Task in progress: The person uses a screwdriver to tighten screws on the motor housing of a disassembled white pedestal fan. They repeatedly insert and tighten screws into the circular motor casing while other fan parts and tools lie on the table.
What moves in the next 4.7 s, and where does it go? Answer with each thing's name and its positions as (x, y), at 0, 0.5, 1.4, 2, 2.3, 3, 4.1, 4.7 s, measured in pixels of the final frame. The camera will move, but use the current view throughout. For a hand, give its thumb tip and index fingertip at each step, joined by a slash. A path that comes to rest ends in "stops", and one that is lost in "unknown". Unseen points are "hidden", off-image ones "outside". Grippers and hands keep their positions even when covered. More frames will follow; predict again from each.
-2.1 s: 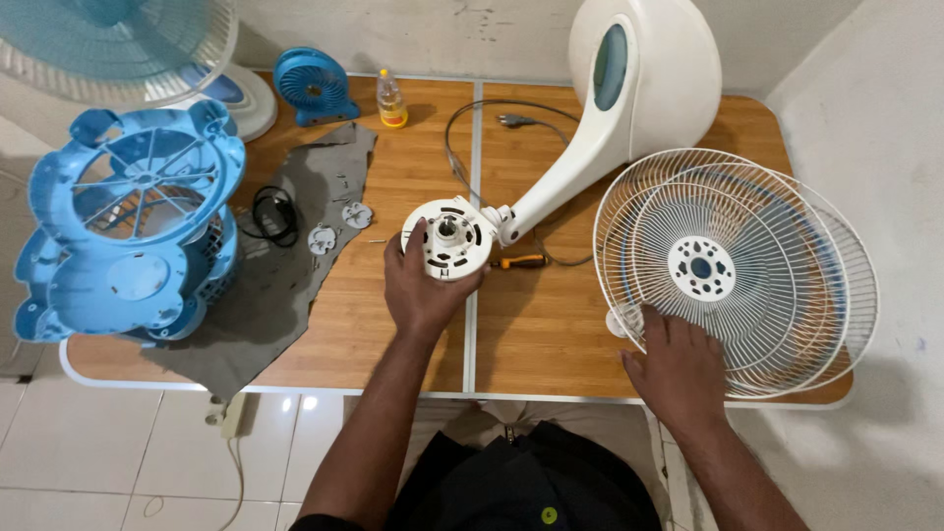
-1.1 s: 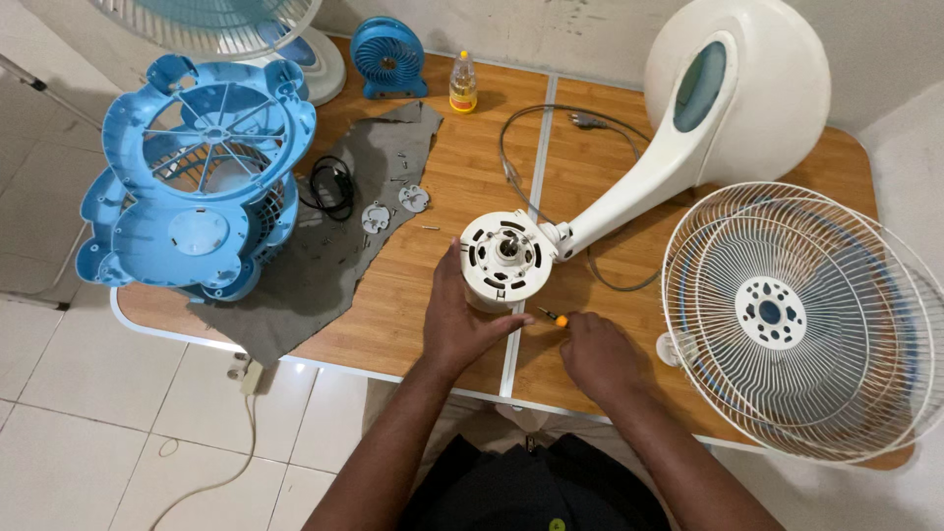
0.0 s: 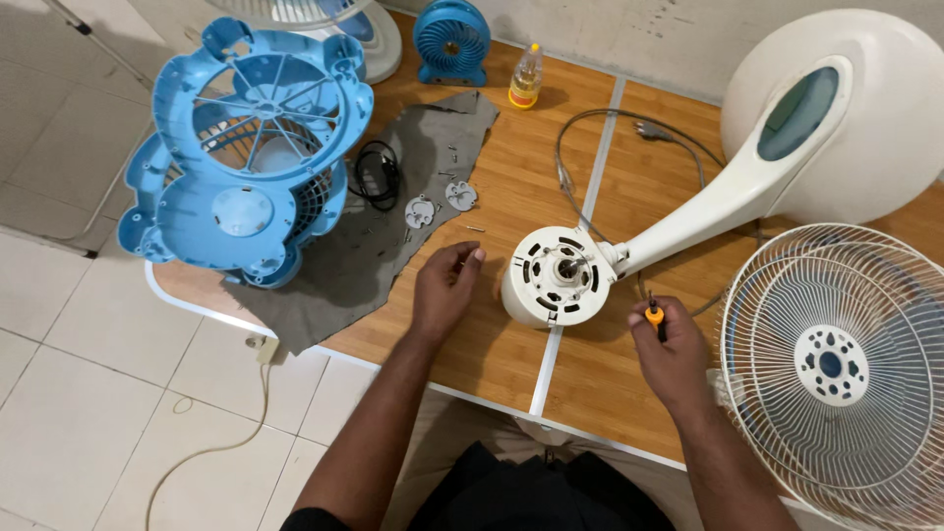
white pedestal fan body: (737, 196) (731, 187) (736, 177) (736, 172) (738, 173) (737, 178) (734, 167) (731, 170)
orange and black screwdriver: (653, 313) (580, 263) (590, 263) (596, 260) (592, 264) (630, 308) (584, 263) (578, 263)
left hand: (479, 253)/(475, 244) (539, 328)/(499, 240) (542, 336)/(491, 226) (566, 281)/(567, 258) (564, 280)/(567, 265) (571, 293)/(568, 281) (569, 282)/(568, 263) (565, 282)/(563, 263)
right hand: (631, 315)/(634, 311) (554, 266)/(558, 254) (566, 270)/(575, 269) (568, 269)/(575, 272) (564, 279)/(580, 283) (596, 305)/(612, 292) (588, 282)/(587, 267) (581, 284)/(575, 267)

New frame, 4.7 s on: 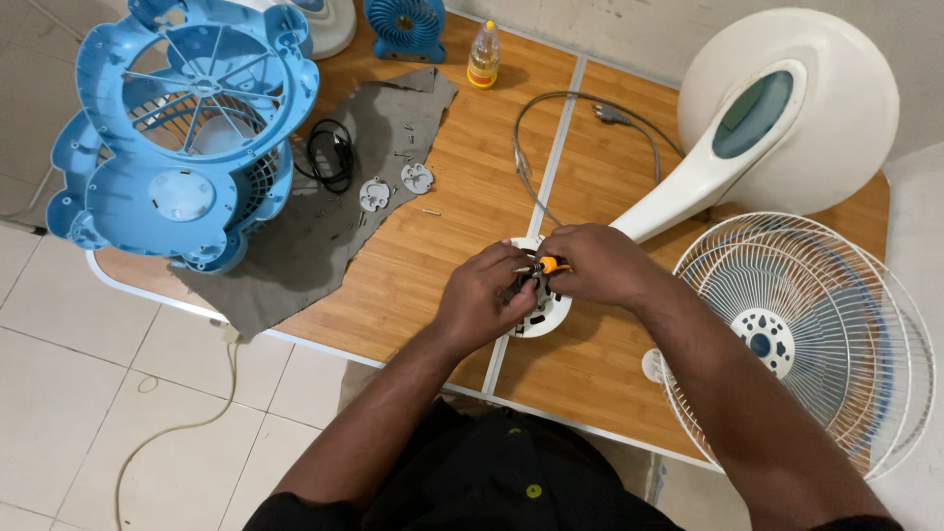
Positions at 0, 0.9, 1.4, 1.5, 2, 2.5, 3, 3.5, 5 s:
white pedestal fan body: (698, 181) (696, 183) (695, 185) (696, 179) (694, 178) (694, 182) (691, 181) (696, 185) (675, 172)
orange and black screwdriver: (547, 264) (547, 264) (588, 224) (617, 226) (587, 326) (597, 319) (590, 312) (592, 317) hidden
left hand: (534, 286)/(531, 266) (533, 288)/(530, 267) (532, 288)/(530, 273) (532, 287)/(531, 274) (534, 289)/(528, 280) (533, 285)/(529, 277) (530, 282)/(530, 268) (529, 284)/(530, 265) (526, 359)/(504, 264)
right hand: (549, 286)/(544, 267) (552, 287)/(547, 265) (567, 245)/(566, 235) (582, 240)/(587, 235) (567, 331)/(568, 329) (592, 331)/(604, 309) (578, 346)/(593, 317) (567, 342)/(573, 335) (554, 302)/(546, 285)

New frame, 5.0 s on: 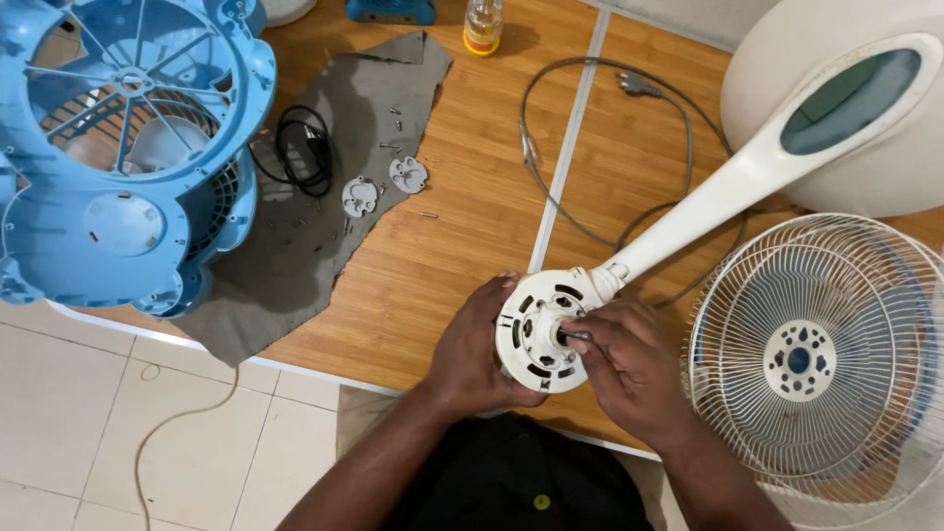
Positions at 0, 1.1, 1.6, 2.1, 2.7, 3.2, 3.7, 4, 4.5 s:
left hand: (542, 390)/(515, 281) (557, 398)/(512, 294) (550, 393)/(514, 286) (551, 395)/(513, 286) (547, 346)/(550, 327) (552, 346)/(561, 328) stops
right hand: (576, 341)/(568, 324) (576, 351)/(567, 332) (574, 353)/(567, 334) (575, 352)/(567, 332) (576, 350)/(565, 330) (572, 348)/(569, 329) (576, 336)/(572, 319) (566, 368)/(609, 284) (539, 397)/(604, 296)

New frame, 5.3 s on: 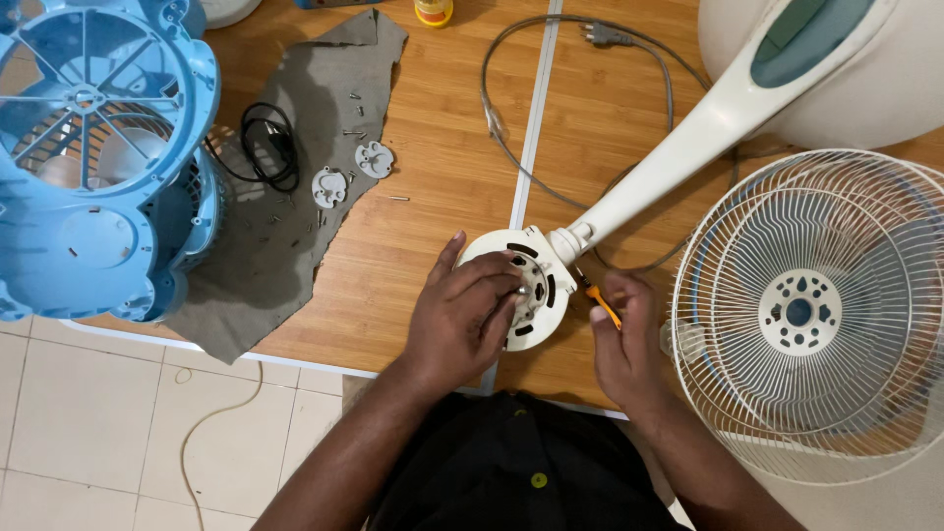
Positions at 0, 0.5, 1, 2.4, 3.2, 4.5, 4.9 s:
orange and black screwdriver: (596, 296) (590, 285) (590, 285) hidden hidden (597, 320) (561, 315)
left hand: (518, 298)/(519, 288) (506, 290)/(512, 279) (509, 289)/(512, 279) (513, 289)/(514, 275) (512, 288)/(515, 271) stops
right hand: (594, 307)/(606, 277) (576, 320)/(581, 304) (582, 319)/(588, 310) (531, 314)/(524, 291) (535, 316)/(528, 289) (612, 348)/(604, 308) (579, 339)/(563, 305)

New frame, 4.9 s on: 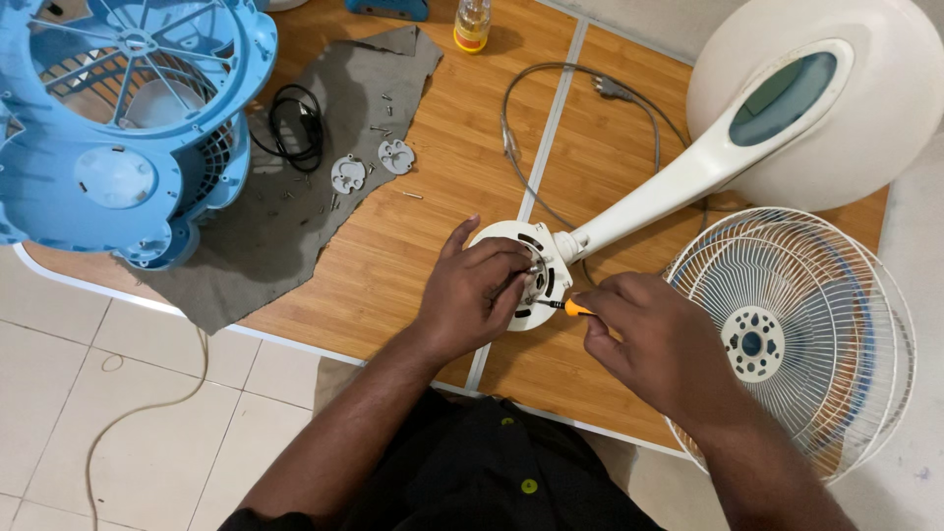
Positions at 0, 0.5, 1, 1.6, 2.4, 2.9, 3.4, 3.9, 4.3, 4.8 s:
orange and black screwdriver: (572, 308) (558, 303) (556, 300) (554, 296) stops
right hand: (588, 329)/(577, 298) (582, 336)/(565, 307) (576, 325)/(559, 295) (565, 304)/(572, 274) (555, 310)/(586, 265) (557, 310)/(561, 260) (544, 310)/(554, 267) (553, 310)/(555, 243) (554, 308)/(556, 238) (542, 309)/(548, 266)

